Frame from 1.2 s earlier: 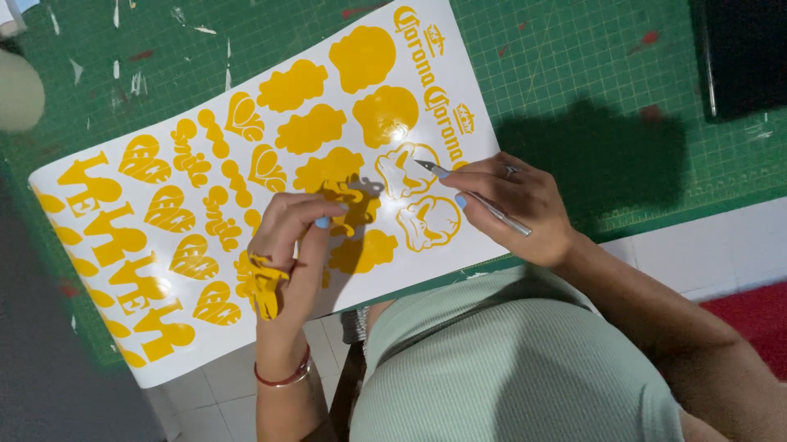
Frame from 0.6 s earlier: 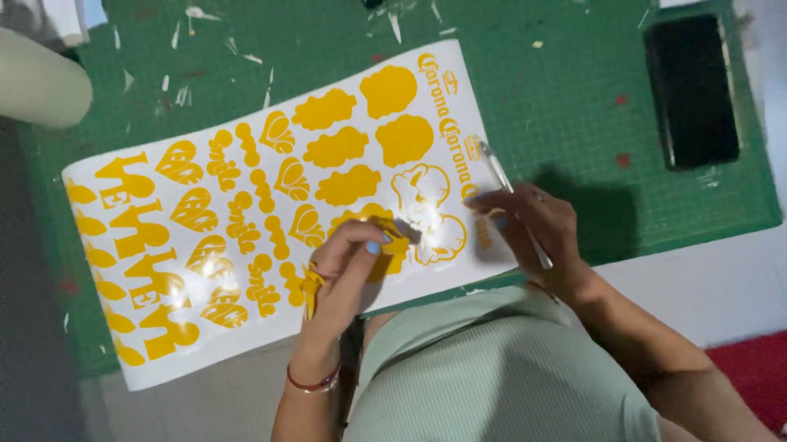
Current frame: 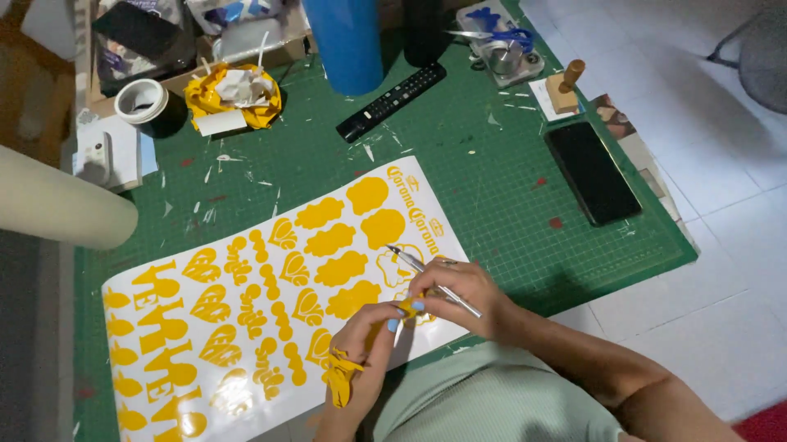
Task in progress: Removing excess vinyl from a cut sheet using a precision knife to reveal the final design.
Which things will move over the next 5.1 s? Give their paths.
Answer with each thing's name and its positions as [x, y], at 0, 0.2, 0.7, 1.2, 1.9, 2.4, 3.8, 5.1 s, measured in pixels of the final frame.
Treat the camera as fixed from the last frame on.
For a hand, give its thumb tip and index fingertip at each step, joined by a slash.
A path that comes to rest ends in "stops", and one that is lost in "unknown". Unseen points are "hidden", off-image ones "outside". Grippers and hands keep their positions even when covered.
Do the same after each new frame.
silver precision knife: [434, 281] [418, 281] [351, 385] [363, 379] [445, 257] [423, 263] [457, 225] [447, 240]
white sheet with yellow vinyl designs: [277, 313] [277, 313] [277, 313] [277, 313] [277, 313] [282, 306] [293, 300] [297, 290]
wad of yellow vinyl scraps: [341, 376] [367, 376] [358, 393] [360, 393] [353, 367] [347, 366] [381, 317] [358, 305]
left hand: [390, 324]/[401, 315] [404, 332]/[401, 300] [409, 338]/[405, 303] [413, 342]/[408, 303] [386, 333]/[367, 286] [380, 333]/[362, 290] [407, 285]/[407, 251] [384, 277]/[373, 242]
right hand: [416, 305]/[412, 300] [403, 307]/[394, 300] [371, 404]/[363, 401] [395, 427]/[368, 408] [441, 283]/[423, 267] [430, 274]/[405, 263] [432, 224]/[436, 232] [425, 239]/[427, 243]

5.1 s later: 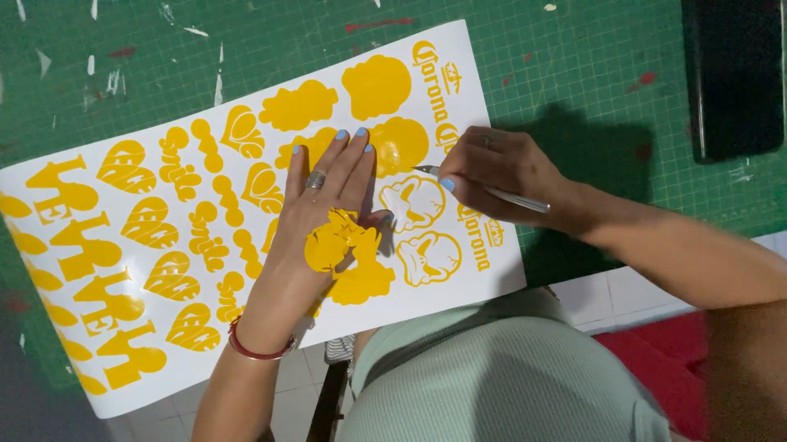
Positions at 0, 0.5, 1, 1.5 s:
left hand: [380, 207]/[371, 153] [381, 206]/[371, 154] [380, 206]/[374, 153] [380, 207]/[392, 168]

